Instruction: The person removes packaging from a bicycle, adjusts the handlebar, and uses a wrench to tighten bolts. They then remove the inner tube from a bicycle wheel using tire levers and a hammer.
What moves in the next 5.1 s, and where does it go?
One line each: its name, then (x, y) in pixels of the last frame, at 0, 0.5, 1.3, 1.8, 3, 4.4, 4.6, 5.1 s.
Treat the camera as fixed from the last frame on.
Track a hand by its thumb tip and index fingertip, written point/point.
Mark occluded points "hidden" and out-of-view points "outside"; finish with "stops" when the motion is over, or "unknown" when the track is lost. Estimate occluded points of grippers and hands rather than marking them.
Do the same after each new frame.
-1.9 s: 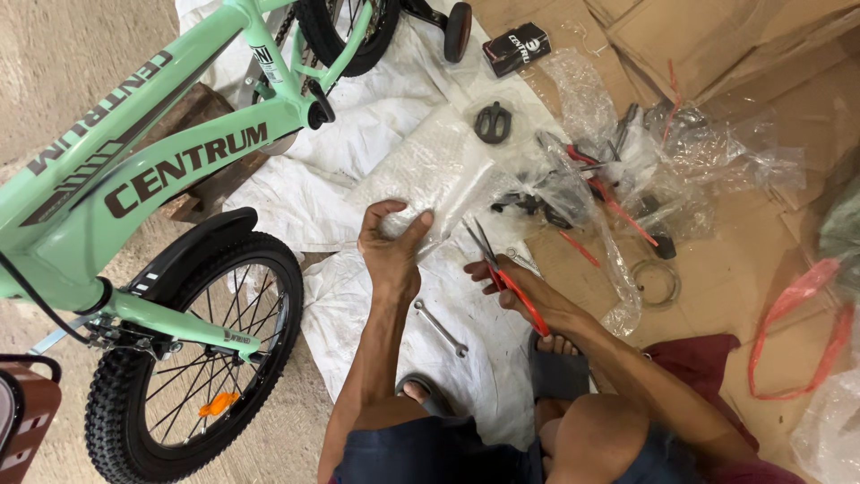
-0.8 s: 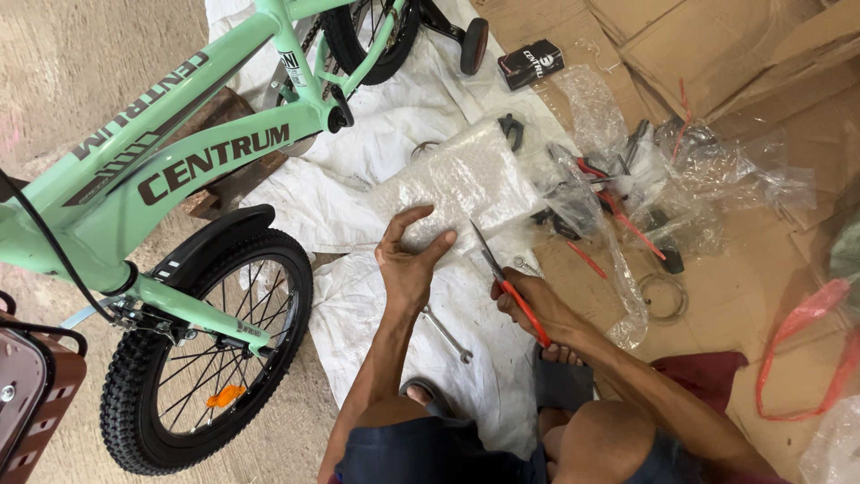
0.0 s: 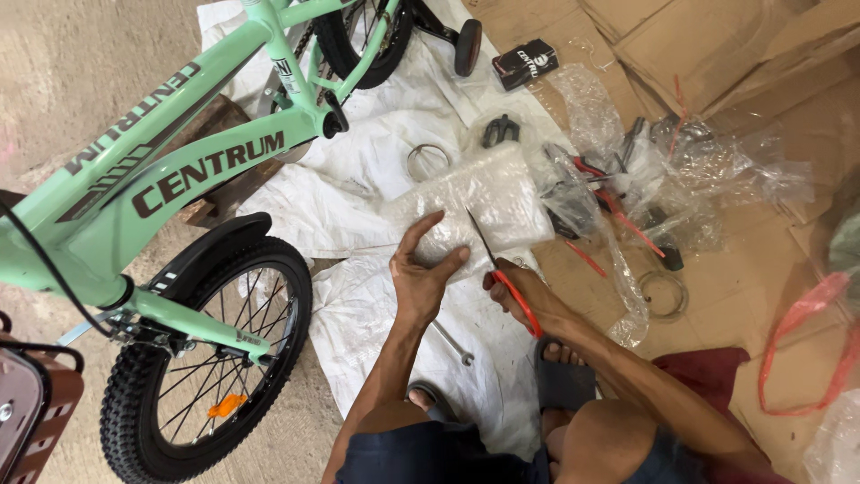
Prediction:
red-handled scissors: (500, 274) (537, 270) (628, 337) hidden hidden hidden hidden hidden
long bubble wrap strip: (446, 212) (487, 237) (437, 221) (433, 190) (427, 219) outside outside (100, 26)
folded bubble wrap sheet: (513, 195) (561, 230) (644, 219) (644, 219) hidden hidden hidden hidden
left hand: (469, 253)/(444, 217) (513, 277)/(502, 237) (430, 251)/(410, 196) (346, 236)/(334, 222) (481, 288)/(437, 232) (183, 52)/(163, 68) (142, 12)/(115, 23) (85, 21)/(52, 38)
right hand: (488, 282)/(494, 290) (522, 278)/(526, 296) (526, 278)/(539, 247) (484, 155)/(475, 148) (431, 207)/(329, 224) unknown

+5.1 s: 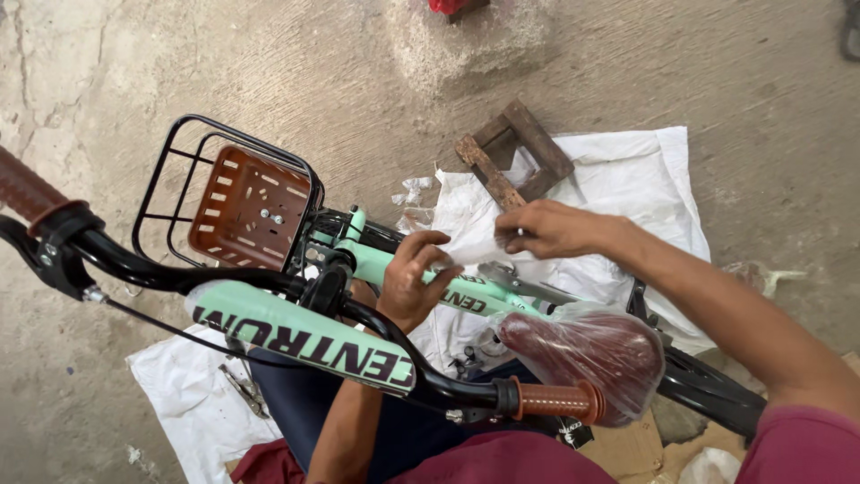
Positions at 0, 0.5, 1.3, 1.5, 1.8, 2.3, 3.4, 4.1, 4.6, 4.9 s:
long bubble wrap strip: (477, 251) (440, 213) (418, 257) (412, 243) (392, 259) (390, 263) (364, 259) (359, 286) (373, 289) (376, 289)
left hand: (460, 269)/(445, 257) (430, 227)/(422, 225) (394, 289)/(389, 284) (390, 294)/(387, 288) (382, 302)/(380, 295) (387, 315)/(378, 306) (361, 256)/(362, 246) (340, 274)/(340, 271) (353, 270)/(352, 267) (349, 288)/(346, 291)
right hand: (511, 251)/(506, 241) (458, 217)/(459, 212) (434, 255)/(436, 251) (423, 233)/(433, 228) (386, 243)/(385, 236) (393, 257)/(407, 258) (373, 241)/(369, 241) (352, 280)/(347, 274) (358, 279)/(347, 270) (351, 275)/(349, 267)

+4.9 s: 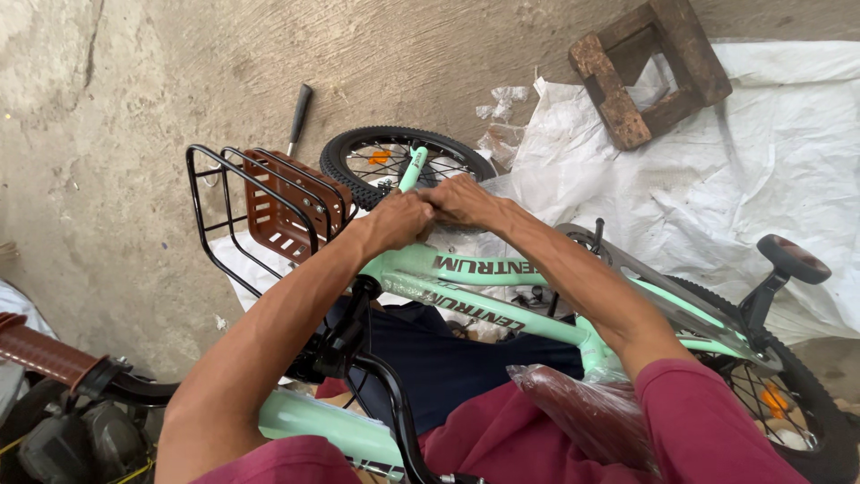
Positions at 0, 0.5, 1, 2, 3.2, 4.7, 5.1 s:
long bubble wrap strip: (450, 231) (437, 226) (442, 216) (464, 228) hidden (492, 246) (476, 219)
left hand: (419, 226)/(416, 228) (431, 296)/(418, 250) (409, 300)/(429, 233) (429, 256)/(460, 230) (450, 213)/(484, 198) (463, 177)/(478, 161) (497, 106)/(523, 80)
right hand: (424, 213)/(422, 202) (425, 218)/(440, 199) (444, 211)/(461, 192) (486, 241)/(485, 235) (612, 250)/(619, 218) (463, 281)/(476, 282) (458, 250)/(463, 230)

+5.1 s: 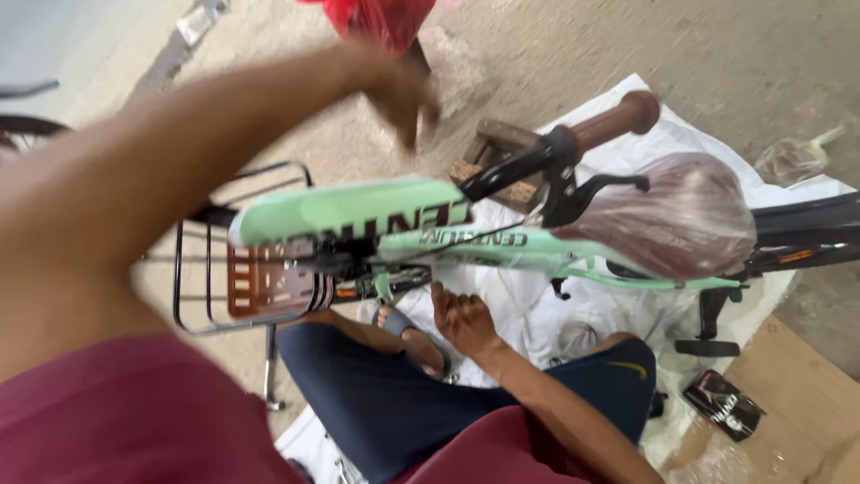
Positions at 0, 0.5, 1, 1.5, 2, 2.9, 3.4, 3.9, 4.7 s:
long bubble wrap strip: (443, 269) (433, 266) (456, 309) hidden hidden (483, 251) (463, 266) (458, 277) (450, 279)
left hand: (400, 141)/(407, 130) (438, 277)/(421, 265) (444, 260)/(437, 261) (444, 281)/(440, 276) (437, 273)/(428, 271) (484, 299)/(469, 301) (464, 282)/(452, 282) (455, 274)/(448, 271) (502, 306)/(492, 303)
right hand: (446, 306)/(439, 280) (442, 305)/(432, 289) (469, 369)/(468, 350) (595, 160)/(574, 144) (426, 251)/(419, 258) (496, 204)/(491, 202) (467, 251)/(468, 245) (509, 262)/(514, 259) (496, 247)/(509, 290)

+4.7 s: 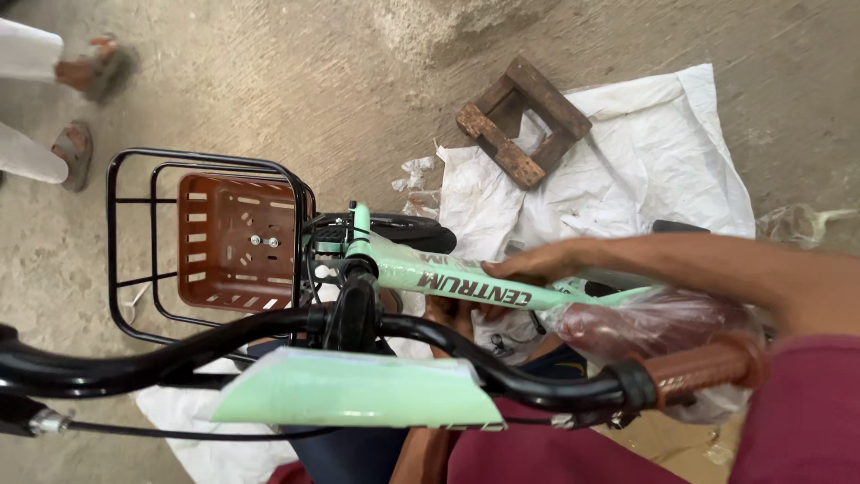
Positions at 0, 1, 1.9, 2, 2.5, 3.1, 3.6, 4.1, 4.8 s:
long bubble wrap strip: (430, 269) (461, 291) (418, 277) (423, 281) (444, 288) (433, 300) (472, 283) (508, 267) hidden
left hand: (472, 308)/(463, 299) (453, 267)/(463, 266) (467, 291)/(464, 284) (470, 298)/(463, 285) (484, 296)/(454, 267) (510, 312)/(505, 320) (499, 293)/(502, 284) (487, 282)/(490, 267) (496, 251)/(497, 251)
right hand: (488, 268)/(484, 300) (455, 334)/(459, 316) (464, 268)/(444, 261) (478, 277)/(464, 267) (510, 275)/(507, 266) (523, 334)/(503, 329) (584, 199)/(583, 187) unknown

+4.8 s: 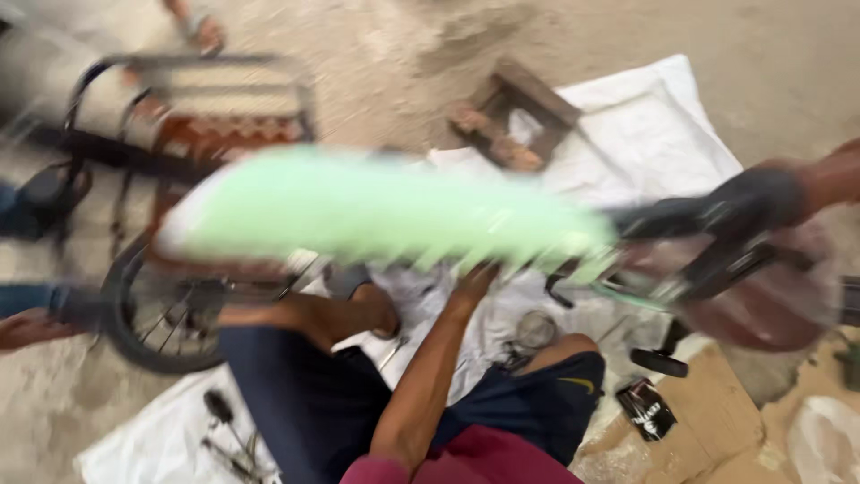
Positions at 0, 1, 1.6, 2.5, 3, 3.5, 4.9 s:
long bubble wrap strip: hidden (467, 283) (467, 294) (466, 288) (436, 264) (522, 283) (511, 258)
left hand: (497, 240)/(498, 241) (541, 293)/(527, 280) (538, 289)/(521, 270) (545, 313)/(531, 303) (530, 298)/(524, 294) (528, 274)/(521, 268) (531, 264)/(522, 247)
right hand: (716, 181)/(737, 147) (526, 246)/(519, 239) (558, 282)/(546, 274) (564, 299)/(571, 293) (640, 177)/(623, 159) (532, 301)/(541, 295) (551, 261)/(529, 247)

